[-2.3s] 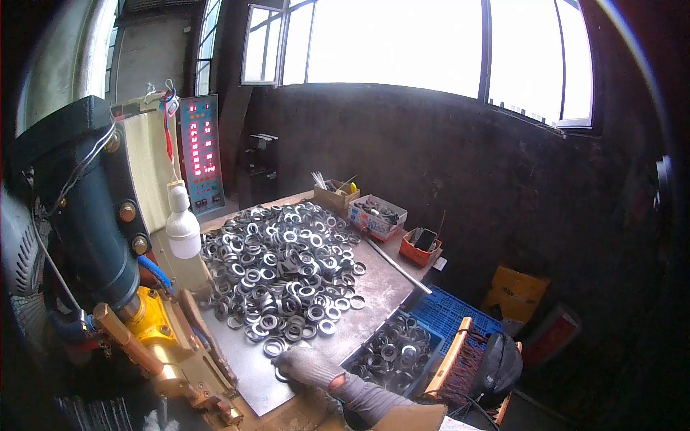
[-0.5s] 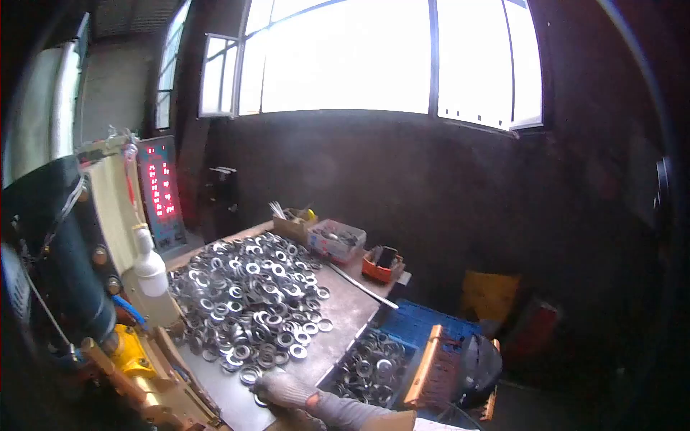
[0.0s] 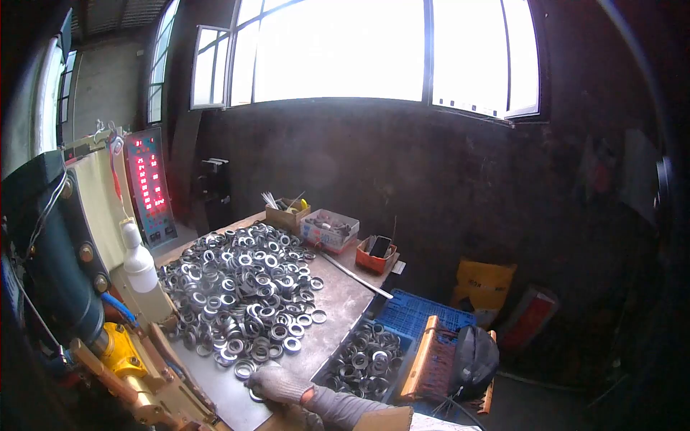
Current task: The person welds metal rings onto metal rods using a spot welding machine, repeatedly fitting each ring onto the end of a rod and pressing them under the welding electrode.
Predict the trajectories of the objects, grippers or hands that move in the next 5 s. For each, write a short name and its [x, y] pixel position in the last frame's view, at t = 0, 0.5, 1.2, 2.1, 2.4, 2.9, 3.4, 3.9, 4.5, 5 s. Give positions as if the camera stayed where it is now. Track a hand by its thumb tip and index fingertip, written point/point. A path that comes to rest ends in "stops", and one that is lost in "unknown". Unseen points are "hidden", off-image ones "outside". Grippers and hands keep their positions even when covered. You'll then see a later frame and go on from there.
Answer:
metal ring: hidden [257, 395] [258, 404] [254, 398] [252, 399] [253, 404] [244, 405] [216, 419] [210, 423] [209, 426]

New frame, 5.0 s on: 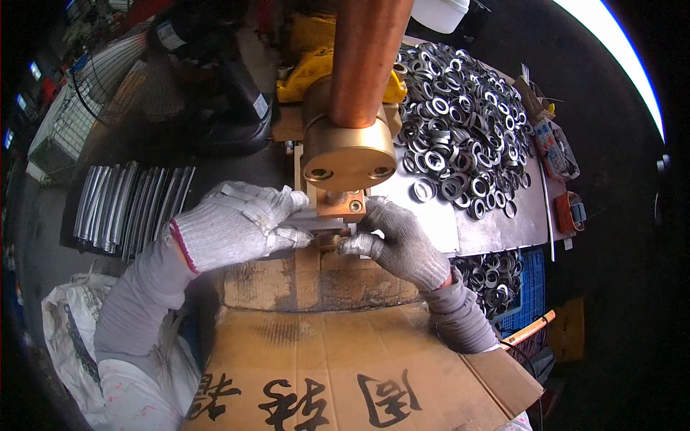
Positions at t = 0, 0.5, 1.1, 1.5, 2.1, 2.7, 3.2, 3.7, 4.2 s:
flat metal rod: [280, 225] [278, 222] [268, 248] [260, 245] [265, 246] [258, 245] [264, 243] [284, 240] [306, 236]
flat metal rod: hidden [177, 210] [177, 210] [177, 211] [210, 221] [213, 213] [216, 194] [267, 219] [279, 220]
flat metal rod: hidden hidden [140, 219] [140, 219] [140, 219] [209, 228] [209, 215] [209, 201] [209, 201]
left hand: [302, 236]/[296, 202] [296, 241]/[290, 208] [278, 245]/[270, 236] [194, 231]/[189, 215] [207, 228]/[200, 220] [226, 242]/[220, 228] [214, 207]/[220, 182] [290, 236]/[290, 199] [298, 235]/[301, 197]
right hand: [344, 248]/[348, 211] [344, 247]/[350, 197] [348, 244]/[347, 212] [347, 244]/[347, 213] [346, 245]/[345, 215] [345, 243]/[343, 213] [344, 242]/[344, 209] [344, 246]/[348, 210] [343, 248]/[344, 216]

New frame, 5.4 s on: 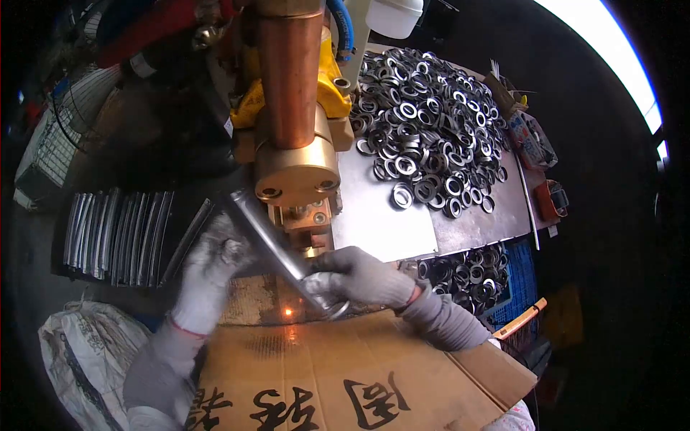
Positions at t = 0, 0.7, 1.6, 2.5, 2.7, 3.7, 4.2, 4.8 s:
flat metal rod: [274, 253] [249, 238] [270, 243] [274, 241] [276, 241] [268, 239] [264, 250] [258, 248]
flat metal rod: [279, 247] [254, 232] [270, 238] [273, 236] [275, 237] [268, 230] [263, 240] [258, 236]
metal ring: [402, 196] [387, 230] [369, 234] [327, 237] [327, 237] [328, 237] [320, 240] [323, 242]
left hand: [240, 247]/[235, 220] [262, 249]/[255, 211] [262, 238]/[262, 218] [263, 237]/[267, 219] [267, 231]/[271, 215] [279, 253]/[273, 217] [274, 260]/[253, 221] [256, 264]/[239, 217]
right hand: [305, 288]/[308, 282] [400, 217]/[392, 208] [370, 252]/[371, 224] [317, 256]/[313, 216] [317, 259]/[314, 218] [317, 257]/[319, 207] [314, 257]/[313, 215] [396, 205]/[399, 179]

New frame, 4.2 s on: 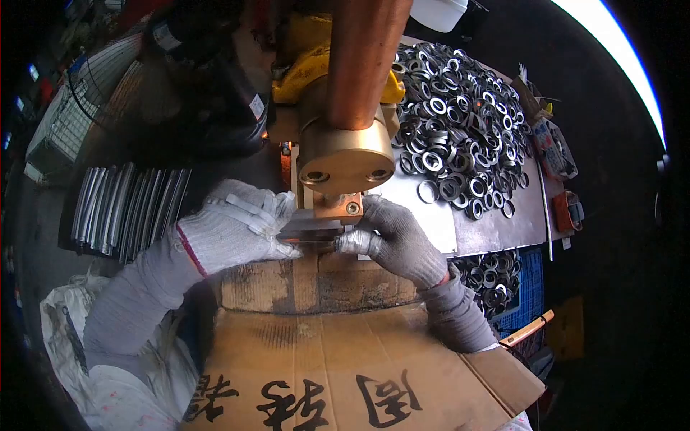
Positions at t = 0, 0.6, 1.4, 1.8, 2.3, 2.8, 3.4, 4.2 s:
flat metal rod: [286, 236] [279, 234] [279, 239] [276, 280] hidden hidden hidden hidden
flat metal rod: [286, 226] [280, 222] [280, 226] [277, 274] hidden hidden hidden hidden
flat metal rod: [219, 193] [219, 193] [219, 193] [219, 193] [219, 193] [224, 201] [278, 228] [282, 226]
metal ring: [345, 231] [348, 232] [341, 232] [354, 267] hidden hidden hidden hidden
metal ring: [427, 192] [429, 192] [401, 223] [413, 225] [412, 225] [411, 228] [383, 226] [355, 227]
left hand: [294, 248]/[275, 205] [276, 251]/[262, 201] [265, 246]/[264, 204] [265, 297]/[264, 249] [142, 273]/[127, 253] [221, 214]/[221, 194] [293, 246]/[288, 204] [297, 242]/[296, 201]
right hand: [340, 248]/[340, 204] [422, 200]/[427, 175] [400, 221]/[401, 204] [425, 224]/[425, 213] [422, 225]/[420, 214] [420, 227]/[419, 210] [383, 249]/[383, 207] [341, 246]/[340, 206]

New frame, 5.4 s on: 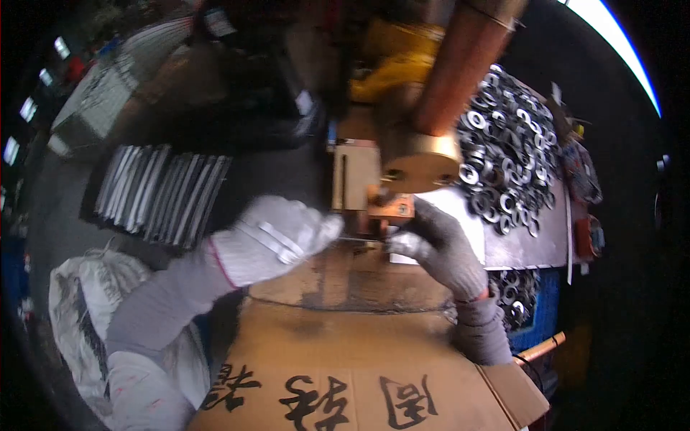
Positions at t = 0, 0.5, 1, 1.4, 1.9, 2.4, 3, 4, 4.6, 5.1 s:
flat metal rod: [318, 233] [299, 237] [301, 239] [302, 239] [324, 237] [346, 235] [319, 231] [296, 229] [334, 230] [342, 229]
flat metal rod: [213, 200] [218, 201] [246, 220] [256, 187] [308, 218] [316, 216] [319, 219] [299, 222] [336, 225] [344, 224]
metal ring: hidden hidden hidden hidden hidden hidden hidden [510, 227] [432, 236] [431, 235]
left hand: [321, 244]/[318, 228] [235, 228]/[230, 212] [244, 233]/[240, 211] [254, 201]/[259, 178] [331, 234]/[329, 199] [335, 237]/[336, 199] [308, 232]/[317, 194] [307, 227]/[308, 208] [334, 233]/[335, 197] [336, 222]/[336, 203]
right hand: [388, 248]/[390, 206] [383, 245]/[386, 214] [383, 246]/[385, 213] [383, 247]/[383, 214] [384, 250]/[387, 214] [381, 252]/[383, 216] [403, 258]/[406, 218] [498, 224]/[510, 208] [451, 233]/[454, 215] [430, 249]/[429, 215]

